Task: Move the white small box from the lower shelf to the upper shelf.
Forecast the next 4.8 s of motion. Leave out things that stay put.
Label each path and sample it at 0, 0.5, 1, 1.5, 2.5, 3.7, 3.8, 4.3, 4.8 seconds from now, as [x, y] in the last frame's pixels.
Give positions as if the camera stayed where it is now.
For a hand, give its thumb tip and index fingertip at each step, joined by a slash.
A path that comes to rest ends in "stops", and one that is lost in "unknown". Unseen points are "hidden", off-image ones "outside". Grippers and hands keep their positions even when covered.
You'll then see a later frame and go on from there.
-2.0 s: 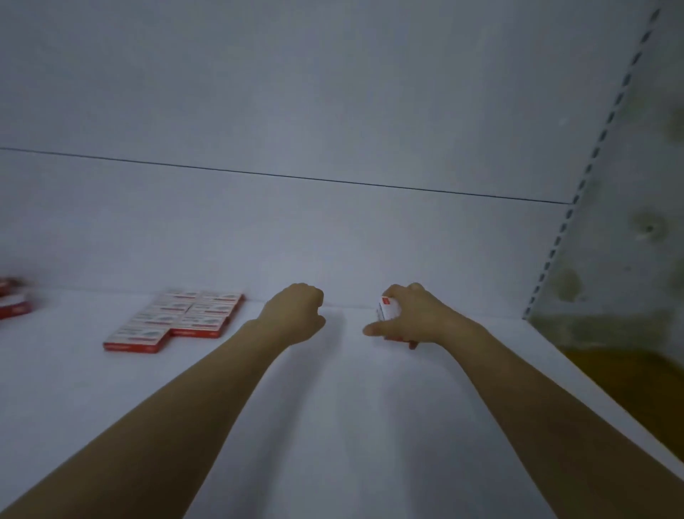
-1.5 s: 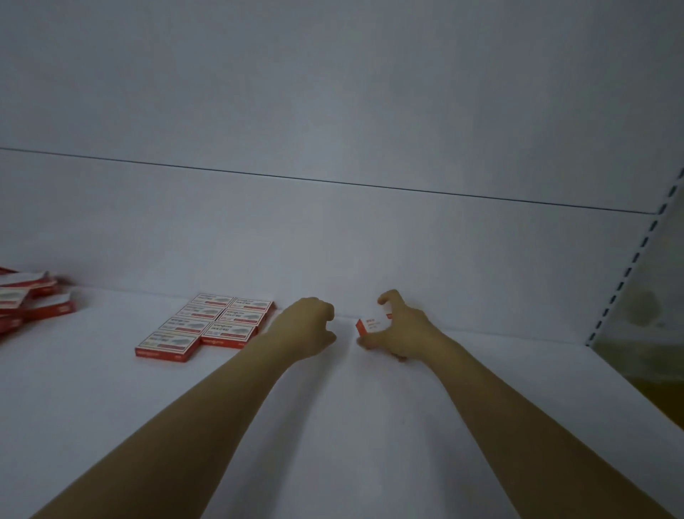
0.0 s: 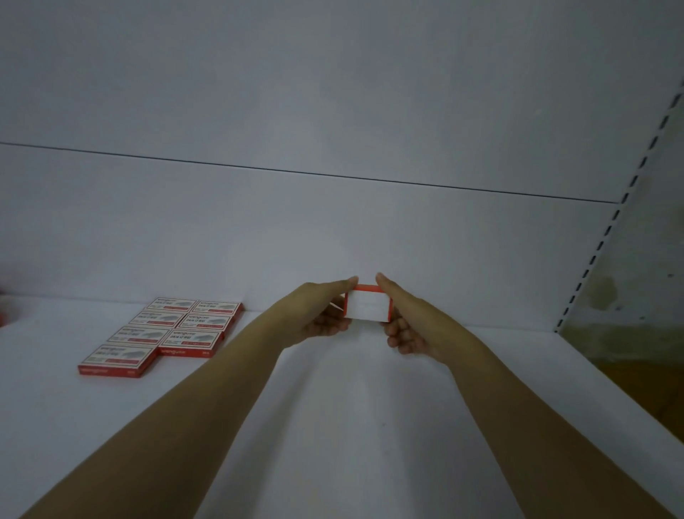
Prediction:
small white box with red sides: [368, 304] [368, 288] [379, 297] [381, 290] [360, 332] [353, 320] stops
left hand: [359, 281]/[354, 310] [364, 325]/[374, 292] [366, 314]/[362, 277] [365, 298]/[366, 265] [332, 329]/[332, 296] outside outside outside outside
right hand: [375, 275]/[379, 322] [348, 311]/[363, 273] [380, 326]/[391, 294] [389, 305]/[407, 277] [365, 345]/[373, 319] [64, 361]/[73, 315] outside outside outside

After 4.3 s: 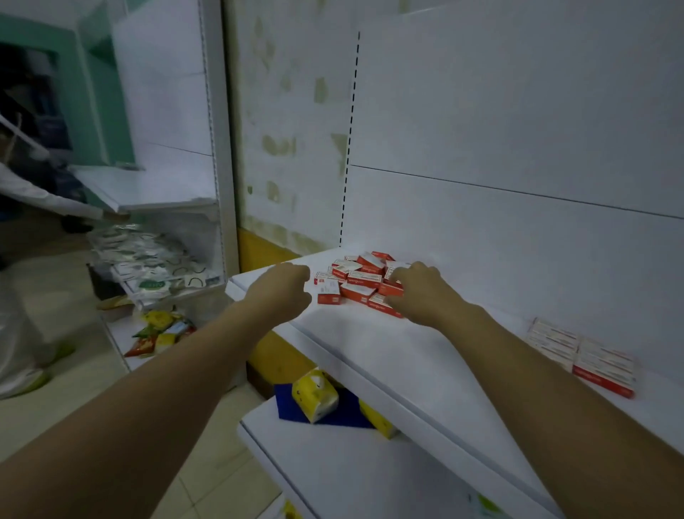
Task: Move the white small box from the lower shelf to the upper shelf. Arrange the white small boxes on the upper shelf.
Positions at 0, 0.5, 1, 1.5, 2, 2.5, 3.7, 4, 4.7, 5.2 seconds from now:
small white box with red sides: [372, 260] [372, 260] [366, 257] [376, 239] [510, 340] hidden hidden hidden outside outside
left hand: [309, 288]/[308, 272] [305, 255]/[307, 245] [328, 244]/[331, 237] [339, 234]/[347, 227] [435, 277]/[452, 270] outside unknown
right hand: [383, 294]/[389, 278] [365, 255]/[369, 246] [360, 262]/[367, 249] [365, 242]/[380, 232] [476, 328]/[512, 348] unknown

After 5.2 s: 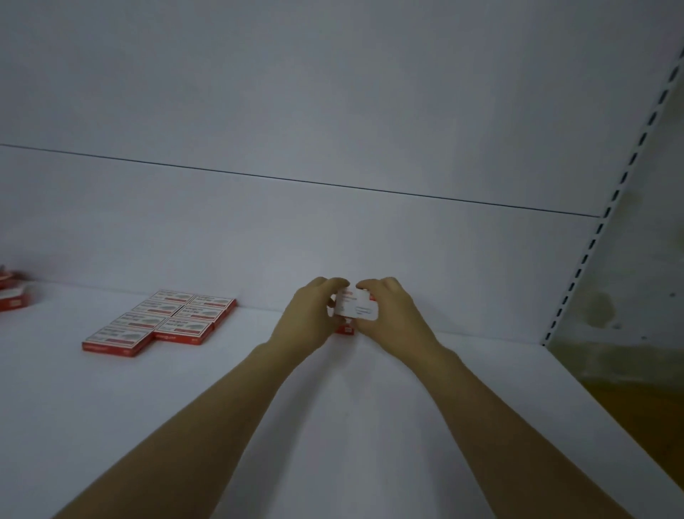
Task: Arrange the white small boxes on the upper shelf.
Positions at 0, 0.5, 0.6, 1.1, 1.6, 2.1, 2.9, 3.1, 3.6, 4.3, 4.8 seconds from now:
small white box with red sides: [356, 304] [347, 301] [353, 304] [355, 303] [341, 307] [346, 309] [344, 292] [345, 297] [346, 302] [349, 305] [376, 324]
left hand: [344, 314]/[347, 279] [337, 318]/[334, 277] [344, 308]/[338, 285] [346, 306]/[347, 321] [346, 339]/[350, 306] [354, 333]/[354, 289] [328, 307]/[329, 272] [333, 314]/[330, 272] [334, 319]/[331, 279] [338, 322]/[332, 281] [316, 323]/[310, 307]
right hand: [352, 317]/[356, 281] [361, 315]/[363, 284] [366, 304]/[368, 286] [369, 286]/[364, 296] [332, 323]/[337, 287] [342, 340]/[348, 307] [356, 308]/[366, 276] [359, 312]/[366, 276] [359, 319]/[365, 287] [364, 320]/[368, 286] [386, 336]/[390, 326]

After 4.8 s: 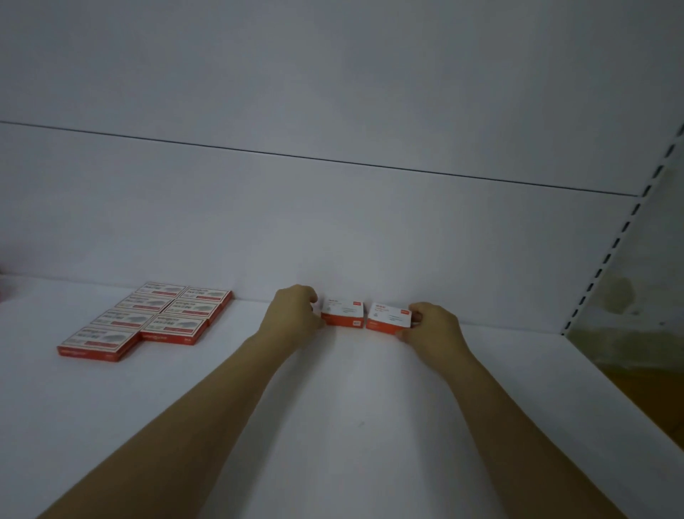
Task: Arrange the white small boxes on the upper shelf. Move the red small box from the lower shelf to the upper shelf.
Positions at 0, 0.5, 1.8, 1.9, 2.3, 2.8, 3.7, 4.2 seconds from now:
left hand: [322, 317]/[314, 299] [326, 313]/[321, 312] outside outside outside outside outside [1, 463]/[63, 435]
right hand: [399, 329]/[402, 318] [391, 326]/[395, 307] outside outside outside outside outside unknown

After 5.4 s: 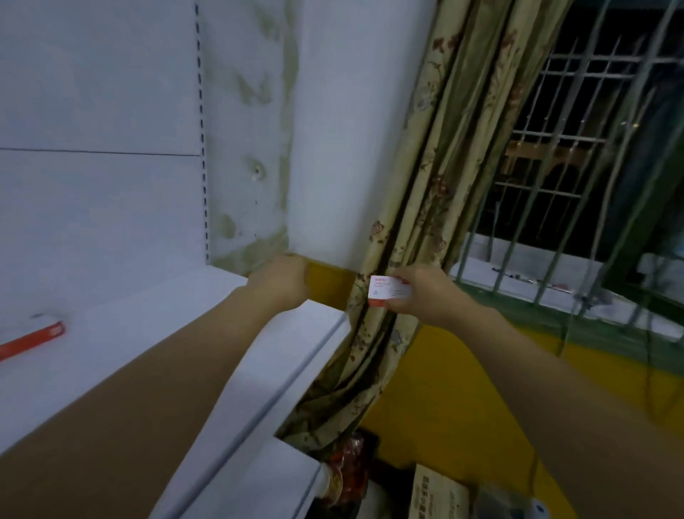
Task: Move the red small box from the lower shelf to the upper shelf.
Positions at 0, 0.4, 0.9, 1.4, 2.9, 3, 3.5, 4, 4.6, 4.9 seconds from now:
small white box with red sides: [388, 291] [238, 258] [28, 280] outside outside outside [4, 308] [2, 299] outside outside
left hand: [300, 285]/[299, 290] [173, 263]/[170, 255] outside outside outside outside [15, 327]/outside outside outside outside
right hand: [375, 300]/[388, 278] [226, 270]/[235, 251] [18, 299]/[11, 272] [1, 313]/outside outside outside [24, 340]/outside [18, 322]/[18, 276] [7, 317]/outside outside

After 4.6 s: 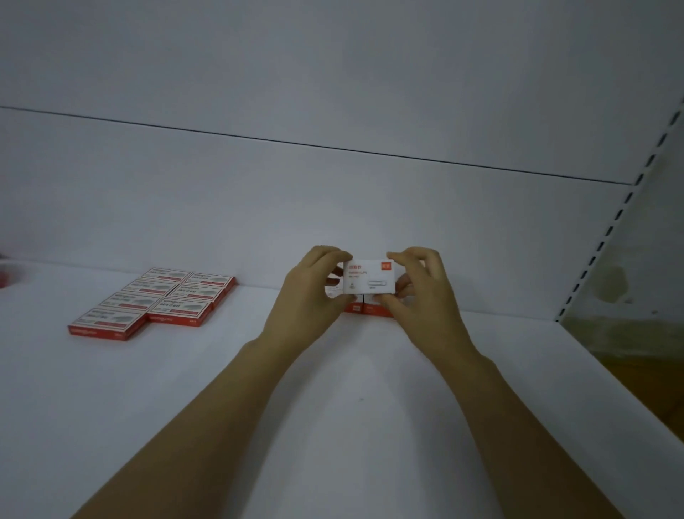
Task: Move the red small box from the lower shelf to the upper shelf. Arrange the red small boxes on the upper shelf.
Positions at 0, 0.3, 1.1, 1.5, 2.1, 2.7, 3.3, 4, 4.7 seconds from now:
small white box with red sides: [370, 276] [351, 304] [341, 314] [341, 313] [341, 316] hidden hidden hidden hidden
left hand: [353, 293]/[349, 258] [342, 322]/[336, 281] [328, 325]/[333, 309] [332, 319]/[327, 311] [248, 292]/[239, 287] outside outside outside outside
right hand: [377, 291]/[388, 252] [358, 313]/[366, 282] [352, 322]/[354, 300] [354, 320]/[354, 301] [341, 298]/[348, 277] [48, 282]/[94, 266] outside outside outside

